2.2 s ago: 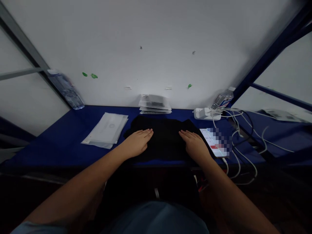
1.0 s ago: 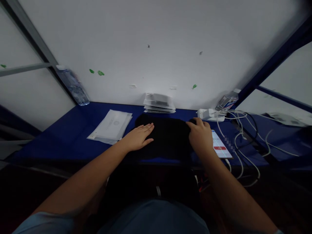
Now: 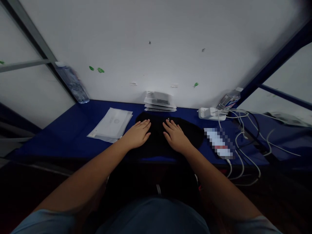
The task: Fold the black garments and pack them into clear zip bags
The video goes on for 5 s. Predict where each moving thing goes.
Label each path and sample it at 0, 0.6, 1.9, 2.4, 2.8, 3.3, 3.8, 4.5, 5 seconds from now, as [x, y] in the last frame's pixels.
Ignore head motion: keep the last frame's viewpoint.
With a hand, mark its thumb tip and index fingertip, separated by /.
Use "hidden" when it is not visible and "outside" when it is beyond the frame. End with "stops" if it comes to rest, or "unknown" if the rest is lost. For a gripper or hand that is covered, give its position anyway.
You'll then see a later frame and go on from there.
black garment: [157, 133] [157, 133] [170, 132] [158, 126] [154, 126] [159, 128] [159, 128] [158, 128] [153, 127]
left hand: [150, 133]/[151, 124] [151, 135]/[152, 125] [153, 137]/[153, 124] [148, 135]/[150, 122] [142, 122]/[144, 112] [151, 130]/[158, 118] [168, 134]/[165, 120] [166, 135]/[163, 122] [129, 125]/[122, 118]
right hand: [164, 133]/[162, 124] [167, 131]/[164, 123] [190, 131]/[190, 120] [167, 123]/[166, 110] [161, 124]/[156, 119] [166, 130]/[162, 121] [172, 137]/[175, 127] [170, 135]/[171, 124] [156, 132]/[160, 121]

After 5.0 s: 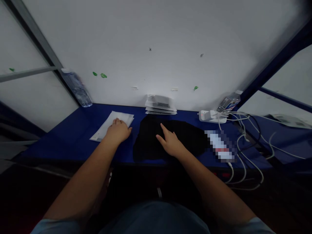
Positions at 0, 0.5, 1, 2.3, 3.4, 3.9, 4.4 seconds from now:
black garment: [154, 130] [153, 130] [153, 129] [176, 132] [174, 136] [171, 136] [170, 136]
clear zip bag: [114, 126] [113, 126] [114, 125] [150, 128] [149, 131] stops
left hand: [131, 128]/[123, 121] [127, 128]/[125, 127] [123, 129]/[122, 127] [158, 135]/[157, 137] [159, 137]/[159, 135] [157, 136]/[157, 131] [157, 139]/[157, 132]
right hand: [157, 135]/[161, 124] [153, 130]/[158, 119] [153, 132]/[157, 117] [182, 134]/[186, 118] [172, 148]/[169, 132] [170, 144]/[168, 133] [173, 140]/[171, 135]

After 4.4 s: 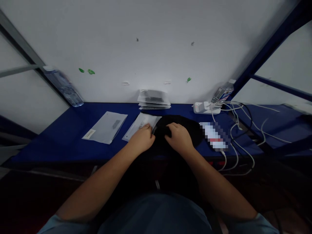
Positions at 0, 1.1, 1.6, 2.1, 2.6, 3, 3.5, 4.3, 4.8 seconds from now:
left hand: [151, 134]/[152, 127] [150, 131]/[153, 128] [154, 135]/[152, 123] [154, 128]/[157, 121] [153, 121]/[154, 121] [154, 123]/[157, 120] [153, 123]/[155, 121] [151, 126]/[149, 119] [155, 123]/[156, 123]
right hand: [167, 134]/[165, 129] [155, 136]/[154, 134] [176, 129]/[178, 120] [167, 133]/[168, 122] [167, 131]/[164, 124] [170, 128]/[167, 120] [165, 133]/[160, 126] [166, 129]/[160, 122] [165, 130]/[159, 125]

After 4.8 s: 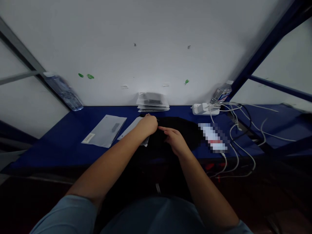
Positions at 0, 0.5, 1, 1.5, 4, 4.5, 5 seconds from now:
black garment: [158, 133] [160, 132] [158, 131] [157, 132] [155, 136] [151, 138] [152, 135]
clear zip bag: [136, 130] [145, 123] [147, 121] [144, 124] [137, 132] [139, 132] [140, 128]
left hand: [154, 125]/[155, 126] [151, 133]/[148, 121] [147, 136]/[143, 125] [151, 130]/[146, 121] [158, 127]/[157, 124] [157, 125]/[157, 125] unknown
right hand: [164, 132]/[158, 127] [165, 131]/[159, 125] [166, 129]/[161, 123] [161, 132]/[155, 124] [161, 127]/[157, 126] [160, 126]/[155, 124] [165, 124]/[158, 122]

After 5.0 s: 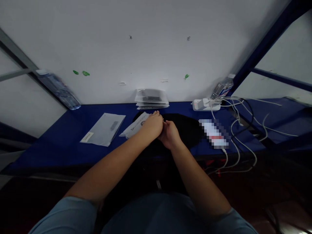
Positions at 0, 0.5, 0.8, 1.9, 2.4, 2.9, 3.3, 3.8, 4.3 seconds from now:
black garment: [151, 133] [151, 130] [150, 128] hidden [152, 124] [148, 123] [147, 125] [149, 126] [147, 124]
clear zip bag: [139, 126] [145, 128] [142, 126] [147, 123] [152, 122] [149, 122] stops
right hand: [165, 121]/[157, 119] [158, 134]/[156, 131] [155, 135]/[153, 132] [150, 124]/[144, 125] [146, 133]/[146, 130] [149, 130]/[147, 119] [152, 131]/[148, 123] [148, 129]/[152, 126] [145, 134]/[146, 133]

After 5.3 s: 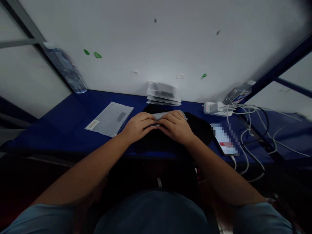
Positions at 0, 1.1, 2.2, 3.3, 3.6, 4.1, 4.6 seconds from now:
left hand: [155, 127]/[157, 124] [158, 126]/[162, 119] [157, 126]/[160, 126] [151, 123]/[156, 124] [151, 122]/[154, 124] [157, 124]/[159, 124] [151, 119]/[154, 120]
right hand: [159, 127]/[157, 122] [166, 125]/[163, 121] [162, 127]/[162, 126] [155, 124]/[156, 125] [162, 122]/[162, 124] [159, 124]/[159, 123] [165, 125]/[161, 119]

